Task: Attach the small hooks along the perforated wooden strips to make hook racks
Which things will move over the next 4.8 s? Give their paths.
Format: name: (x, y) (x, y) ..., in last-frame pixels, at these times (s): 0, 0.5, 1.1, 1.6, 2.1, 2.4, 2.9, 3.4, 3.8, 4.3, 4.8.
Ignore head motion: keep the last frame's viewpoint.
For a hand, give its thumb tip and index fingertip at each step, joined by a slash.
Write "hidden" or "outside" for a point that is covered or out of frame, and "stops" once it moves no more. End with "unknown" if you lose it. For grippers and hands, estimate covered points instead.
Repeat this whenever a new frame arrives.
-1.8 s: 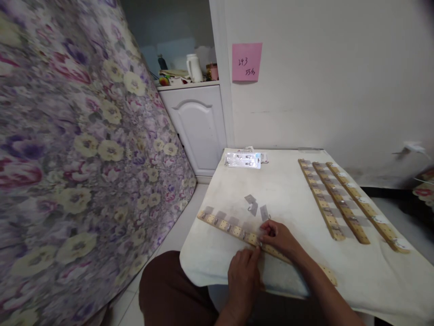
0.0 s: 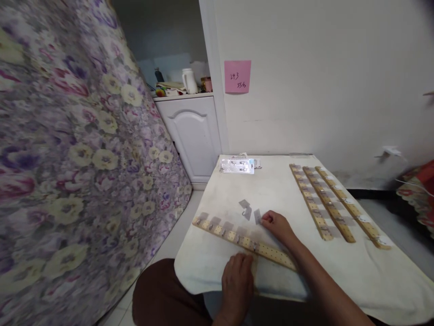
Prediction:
small clear adhesive hook: (258, 216) (277, 236) (280, 270) (287, 282) (290, 283) (285, 277) (275, 248) stops
left hand: (245, 273)/(254, 263) (263, 272)/(268, 271) (275, 269)/(276, 280) (283, 286)/(277, 295) (285, 277)/(282, 294) (278, 271)/(276, 287) (267, 271)/(272, 265) (265, 272)/(273, 257) stops
right hand: (263, 222)/(264, 223) (281, 240)/(281, 243) (296, 257)/(291, 258) (290, 287)/(291, 286) (290, 275)/(288, 273) (288, 264)/(288, 263) (276, 243)/(277, 242) stops

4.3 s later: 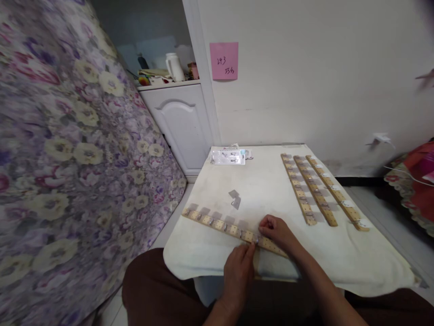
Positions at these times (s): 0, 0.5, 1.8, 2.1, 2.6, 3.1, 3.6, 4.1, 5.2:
small clear adhesive hook: (236, 202) (236, 202) (236, 202) (236, 202) (236, 202) (244, 203) (268, 232) (282, 264) (276, 239)
left hand: (248, 258)/(256, 244) (246, 259)/(256, 245) (245, 260)/(255, 245) (245, 260)/(255, 242) (245, 263)/(254, 251) (245, 264)/(253, 253) (256, 256)/(258, 250) (281, 262)/(281, 274) (267, 271)/(277, 258)
right hand: (261, 230)/(262, 230) (261, 229)/(261, 229) (261, 229)/(261, 225) (288, 219)/(285, 217) (247, 206)/(242, 203) (247, 206)/(247, 207) (270, 229)/(268, 214) (288, 260)/(289, 259) (280, 234)/(279, 234)

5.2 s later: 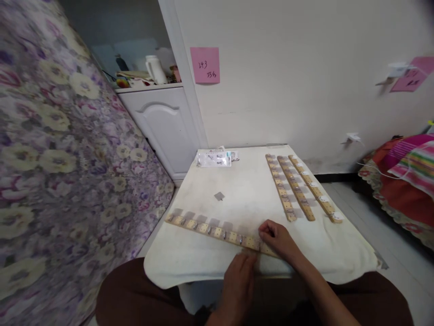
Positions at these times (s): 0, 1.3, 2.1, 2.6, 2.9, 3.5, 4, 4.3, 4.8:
left hand: (250, 272)/(259, 258) (249, 272)/(257, 250) (249, 271)/(257, 250) (248, 270)/(256, 250) (249, 269)/(257, 250) (248, 270)/(256, 249) (246, 269)/(255, 257) (247, 270)/(254, 262) (252, 268)/(253, 264)
right hand: (263, 234)/(261, 235) (262, 234)/(261, 235) (262, 234)/(261, 234) (261, 235)/(259, 233) (260, 239)/(259, 232) (268, 230)/(266, 229) (276, 222)/(274, 221) (235, 205)/(232, 204) (225, 195)/(222, 196)

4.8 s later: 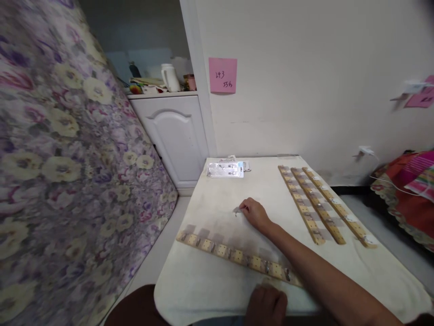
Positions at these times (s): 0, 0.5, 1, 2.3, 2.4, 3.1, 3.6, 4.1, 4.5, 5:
small clear adhesive hook: (237, 210) (288, 249) (318, 273) (313, 271) (313, 270) (312, 271) stops
left hand: (284, 302)/(284, 296) (283, 298)/(283, 283) outside (304, 317)/(317, 286) (304, 317)/(317, 286) (301, 313)/(311, 286) (300, 311)/(311, 285) (299, 311)/(312, 287) (301, 315)/(314, 287) outside/(313, 307)
right hand: (244, 210)/(241, 211) (295, 246)/(292, 242) (326, 269)/(319, 265) (317, 264)/(310, 259) (317, 264)/(310, 259) (317, 268)/(309, 259) (316, 271)/(309, 259) (316, 271)/(310, 259) (327, 265)/(319, 260) (324, 293)/(321, 280)

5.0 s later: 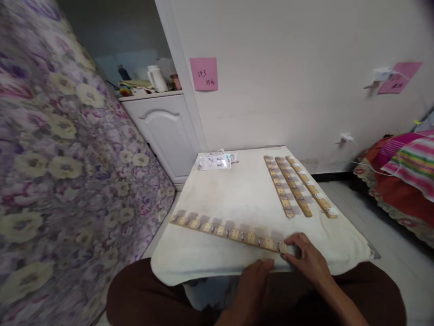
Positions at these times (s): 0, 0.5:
perforated wooden strip: (227, 233) (223, 243)
small clear adhesive hook: (229, 227) (226, 237)
small clear adhesive hook: (244, 232) (242, 245)
small clear adhesive hook: (260, 236) (258, 253)
small clear adhesive hook: (277, 241) (278, 264)
left hand: (265, 281)/(273, 263) (255, 294)/(263, 286)
right hand: (285, 254)/(285, 245) (283, 283)/(285, 274)

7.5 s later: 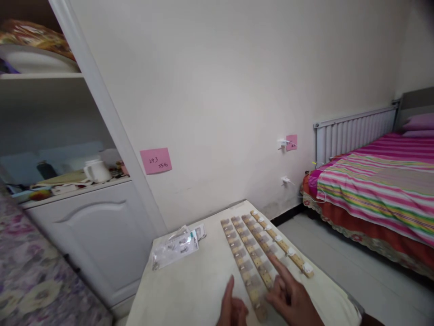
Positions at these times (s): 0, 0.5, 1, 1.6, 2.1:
right hand: (268, 288)/(269, 250) (272, 260)/(276, 223) (277, 258)/(280, 222) (277, 311)/(275, 311) (271, 323)/(270, 316)

